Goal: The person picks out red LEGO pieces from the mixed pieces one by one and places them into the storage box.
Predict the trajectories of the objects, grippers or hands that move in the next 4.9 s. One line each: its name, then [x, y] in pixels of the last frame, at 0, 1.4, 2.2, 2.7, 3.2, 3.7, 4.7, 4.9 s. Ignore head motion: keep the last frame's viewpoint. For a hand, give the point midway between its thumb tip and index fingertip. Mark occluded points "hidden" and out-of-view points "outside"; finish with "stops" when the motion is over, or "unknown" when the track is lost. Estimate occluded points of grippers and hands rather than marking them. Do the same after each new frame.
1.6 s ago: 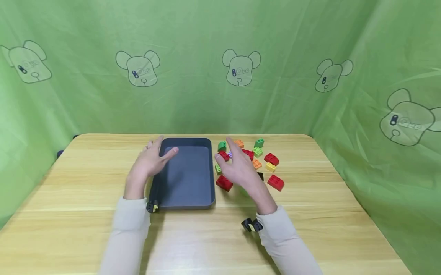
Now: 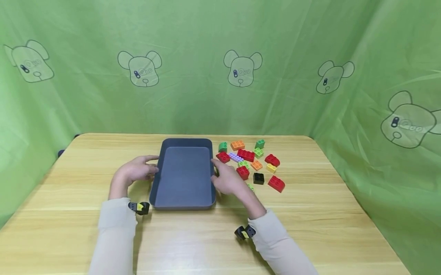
right hand: [223, 166] [224, 169] [225, 169] [225, 168] [237, 152] [250, 155] [253, 167] [252, 168]

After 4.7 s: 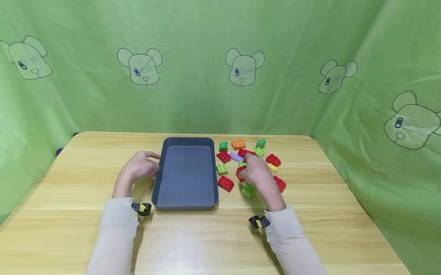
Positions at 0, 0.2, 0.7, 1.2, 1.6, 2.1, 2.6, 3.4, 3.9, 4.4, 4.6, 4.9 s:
red square LEGO brick: [240, 174] [240, 174] [240, 173] [240, 173] [240, 173] [236, 168] [223, 156] [188, 131] [178, 130] [180, 139] [180, 143] [177, 145]
right hand: [254, 167] [253, 167] [253, 169] [252, 171] [251, 172] [247, 166] [235, 154] [200, 133] [192, 134] [193, 143] [193, 145] [190, 148]

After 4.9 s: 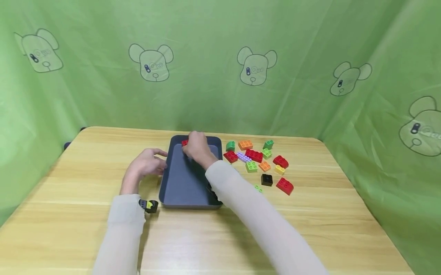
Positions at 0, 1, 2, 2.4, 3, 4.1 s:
right hand: [197, 147] [192, 150] [193, 151] [194, 151] [221, 126] [239, 151]

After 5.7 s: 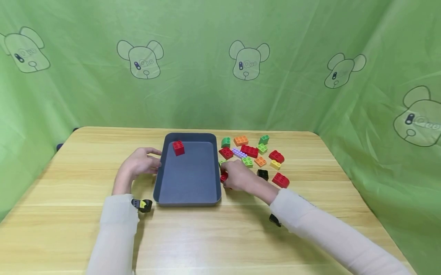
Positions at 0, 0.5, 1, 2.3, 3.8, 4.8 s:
red curved LEGO brick: [225, 177] [224, 177] [225, 178] [209, 138] [195, 142] hidden
right hand: [233, 178] [237, 179] [237, 179] [221, 138] [207, 147] [209, 149]

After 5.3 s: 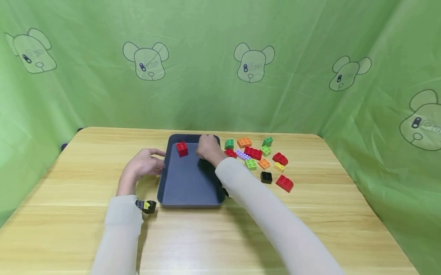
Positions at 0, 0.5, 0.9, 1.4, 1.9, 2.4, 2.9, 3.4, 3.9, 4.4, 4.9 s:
right hand: [213, 150] [215, 140] [228, 134] [240, 142] [242, 147] [242, 150] [241, 155] [241, 156] [241, 155] [242, 155] [240, 151]

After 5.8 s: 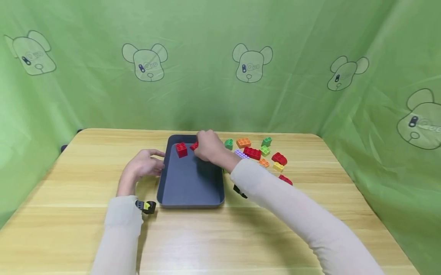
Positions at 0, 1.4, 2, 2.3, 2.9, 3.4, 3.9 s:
red low LEGO brick: [194, 147] [176, 165] [174, 166] [174, 165] [179, 165] stops
right hand: [210, 149] [191, 159] [190, 163] [190, 163] [198, 155] [222, 139] [247, 136]

